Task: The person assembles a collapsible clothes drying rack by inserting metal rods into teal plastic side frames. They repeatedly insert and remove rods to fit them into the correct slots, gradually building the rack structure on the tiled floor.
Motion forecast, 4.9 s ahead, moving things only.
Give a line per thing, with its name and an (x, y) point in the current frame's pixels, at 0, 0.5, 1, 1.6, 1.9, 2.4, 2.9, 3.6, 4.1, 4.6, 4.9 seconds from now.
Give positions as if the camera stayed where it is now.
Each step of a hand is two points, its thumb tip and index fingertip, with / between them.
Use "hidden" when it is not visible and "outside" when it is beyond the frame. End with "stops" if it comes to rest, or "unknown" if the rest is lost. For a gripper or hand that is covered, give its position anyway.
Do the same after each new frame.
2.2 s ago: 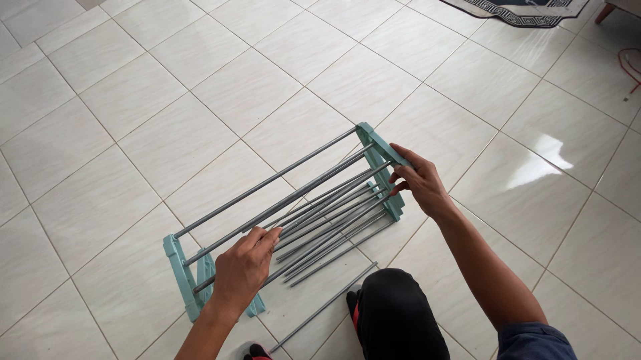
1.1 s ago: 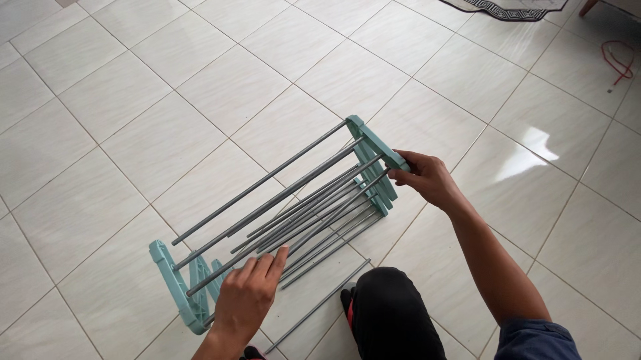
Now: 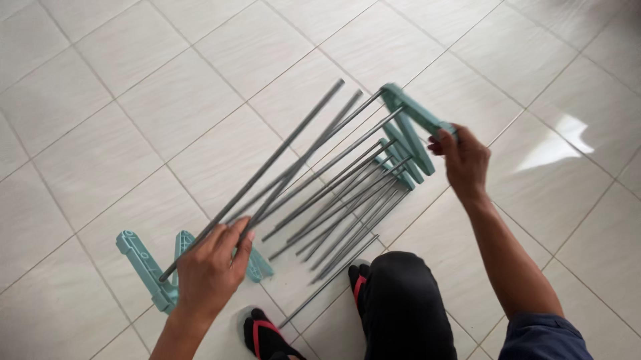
teal zigzag side frame: (175, 265) (204, 281) (164, 275) (167, 264) (179, 263) (187, 261) (182, 256) (178, 251) (175, 251) (177, 252) (171, 246)
teal zigzag side frame with metal rods: (407, 135) (415, 137) (422, 129) (415, 121) (412, 126) (401, 128) (413, 154) (382, 154) (387, 154) (380, 163) (387, 156)
pair of gray metal rods: (268, 180) (228, 165) (193, 153) (190, 151) (181, 138) (207, 151) (201, 145) (200, 142) (173, 137) (224, 157) (236, 186)
left hand: (251, 235)/(247, 219) (214, 246)/(208, 230) (135, 241)/(131, 239) (141, 240)/(135, 236) (148, 233)/(140, 233) (167, 239)/(158, 232) (162, 228)/(156, 220) (154, 224)/(145, 211) (138, 219)/(133, 207) (172, 222)/(168, 205) (182, 245)/(180, 226)
right hand: (439, 131)/(436, 125) (444, 102)/(441, 97) (480, 90)/(466, 90) (448, 102)/(444, 91) (409, 120)/(423, 104) (414, 149)/(415, 126) (397, 125)/(399, 124) (359, 136)/(374, 138) (367, 173)/(358, 160) (362, 158)/(360, 158) (361, 239)/(367, 237)

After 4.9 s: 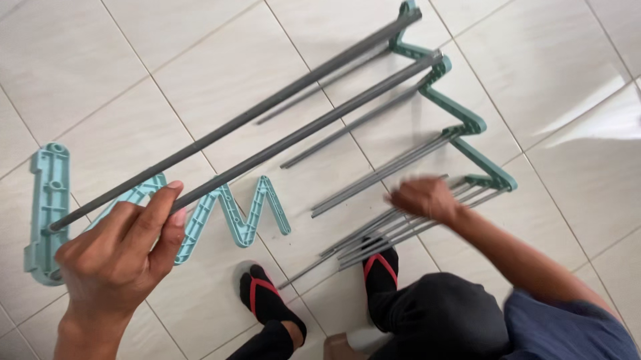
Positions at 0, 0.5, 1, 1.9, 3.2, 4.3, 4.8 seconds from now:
teal zigzag side frame: (165, 205) (166, 204) (170, 232) (187, 214) (159, 318) (168, 291) (205, 209)
teal zigzag side frame with metal rods: (456, 108) (456, 108) (456, 108) (456, 108) (535, 71) hidden hidden
pair of gray metal rods: (255, 135) (260, 141) (229, 120) (242, 121) (206, 117) (172, 146) (104, 113)
left hand: (179, 215)/(175, 188) (169, 233)/(162, 204) (152, 214)/(150, 188) (168, 214)/(163, 183) (130, 233)/(116, 210) (159, 217)/(139, 188) (96, 169)/(90, 168)
right hand: (391, 196)/(399, 195) (399, 222)/(393, 211) (353, 251)/(340, 245) (476, 200)/(496, 201) outside/(591, 36) unknown

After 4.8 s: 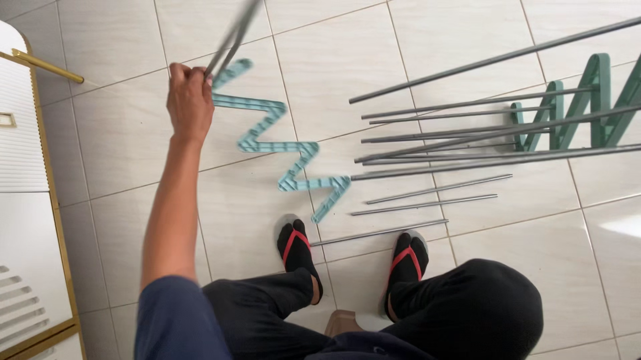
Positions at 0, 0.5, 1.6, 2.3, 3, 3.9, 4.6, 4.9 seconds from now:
teal zigzag side frame: (275, 143) (303, 143) (250, 148) (281, 146) (288, 152) (291, 156) (296, 155) (290, 152)
teal zigzag side frame with metal rods: hidden (614, 104) (609, 109) (554, 112) (545, 103) (546, 104) (543, 102) (537, 103)
pair of gray metal rods: (232, 40) (206, 37) (332, 116) hidden hidden hidden hidden hidden
gray metal rod: hidden (499, 171) (503, 161) (432, 173) (429, 158) (433, 156) (427, 161) (411, 162)
left hand: (210, 79)/(206, 76) (263, 113)/(257, 109) (214, 128)/(227, 122) (261, 98)/(257, 75) (280, 110)/(280, 70) (283, 113)/(284, 77) (285, 110)/(281, 68) (281, 107)/(277, 61)

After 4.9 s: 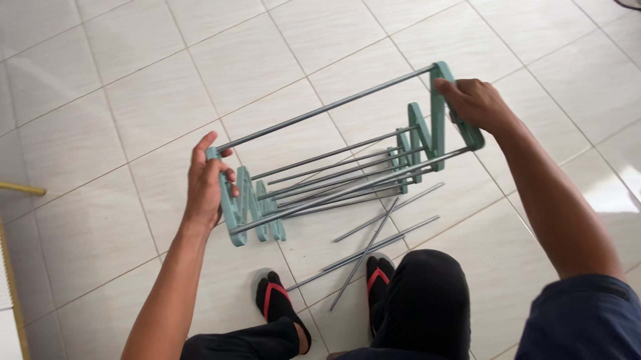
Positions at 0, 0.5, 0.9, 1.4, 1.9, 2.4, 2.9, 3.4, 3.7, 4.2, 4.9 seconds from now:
teal zigzag side frame with metal rods: (436, 125) (430, 132) (436, 139) (431, 134) (434, 132) (435, 133) (435, 129) (435, 130) (434, 129) (436, 131) (443, 129)
gray metal rod: (351, 190) (342, 200) (361, 193) (367, 196) (369, 195) (369, 194) (369, 192) (370, 192) (370, 192) (371, 193) (347, 202)
left hand: (223, 165)/(216, 134) (216, 164)/(202, 130) (223, 161)/(209, 128) (217, 155)/(205, 126) (218, 158)/(206, 125) (216, 158)/(204, 128) (217, 160)/(205, 129) (217, 160)/(202, 129) stops
right hand: (440, 83)/(450, 104) (424, 108)/(451, 72) (326, 200)/(291, 204) (330, 210)/(299, 214) (333, 210)/(302, 213) (334, 211)/(304, 213) (342, 199)/(304, 211) (343, 197)/(304, 210) (343, 198)/(304, 212) (342, 199)/(302, 212) (462, 135)/(465, 120)

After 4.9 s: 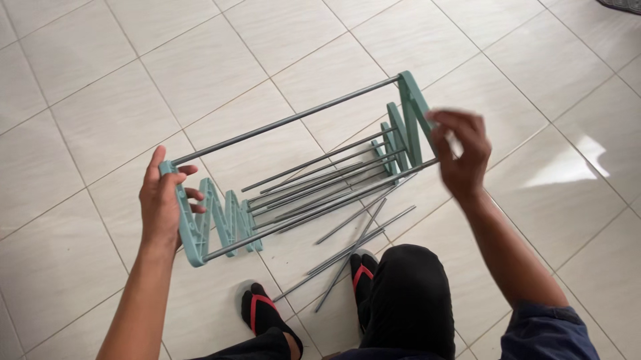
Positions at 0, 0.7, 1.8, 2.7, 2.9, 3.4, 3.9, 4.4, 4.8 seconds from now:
teal zigzag side frame: (205, 216) (207, 214) (210, 213) (220, 216) (216, 214) (213, 215) (212, 226) (198, 246) (182, 267)
teal zigzag side frame with metal rods: (406, 128) (405, 128) (401, 127) (413, 127) (413, 127) (412, 129) (421, 141) (427, 157) (434, 162)
gray metal rod: (322, 209) (322, 201) (325, 194) (350, 197) (347, 197) (344, 198) (351, 222) (351, 259) (359, 293)
left hand: (180, 176)/(161, 146) (165, 161)/(170, 146) (167, 160)/(172, 145) (183, 188)/(172, 169) (181, 183)/(170, 163) (182, 183)/(169, 163) (184, 185)/(157, 165) (221, 285)/(209, 266) (257, 264)/(251, 267)
right hand: (424, 133)/(425, 118) (416, 114)/(415, 85) (411, 110)/(413, 82) (428, 119)/(419, 77) (424, 119)/(418, 77) (422, 120)/(416, 78) (468, 106)/(454, 89) (406, 222)/(415, 203) (392, 198)/(395, 194)

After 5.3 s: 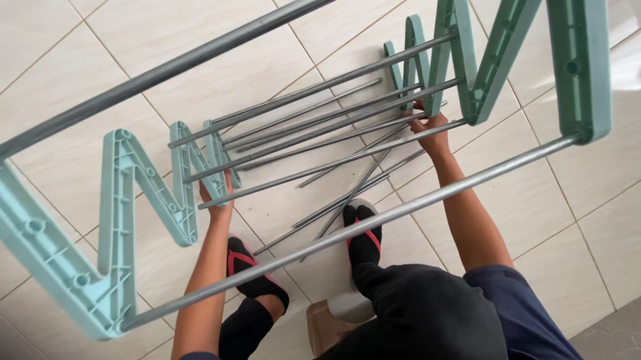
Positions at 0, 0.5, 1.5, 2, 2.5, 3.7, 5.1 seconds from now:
teal zigzag side frame: (135, 195) (121, 236) (135, 224) (144, 231) (143, 233) (141, 239) (167, 235)
teal zigzag side frame with metal rods: (486, 65) (410, 81) stops
gray metal rod: (356, 229) (353, 269) stops
gray metal rod: hidden hidden (332, 153) (318, 155) (318, 154) stops
left hand: (227, 169)/(218, 167) (233, 208)/(214, 212) (242, 193)/(232, 191) (244, 198)/(239, 198) (244, 197)/(241, 201) (245, 199)/(240, 199) (247, 194)/(238, 194)
right hand: (408, 113)/(415, 104) (322, 163)/(317, 157) (282, 179)/(274, 173) (279, 179)/(273, 173) (277, 181)/(272, 176) (277, 182)/(272, 177) (277, 172)/(265, 164)

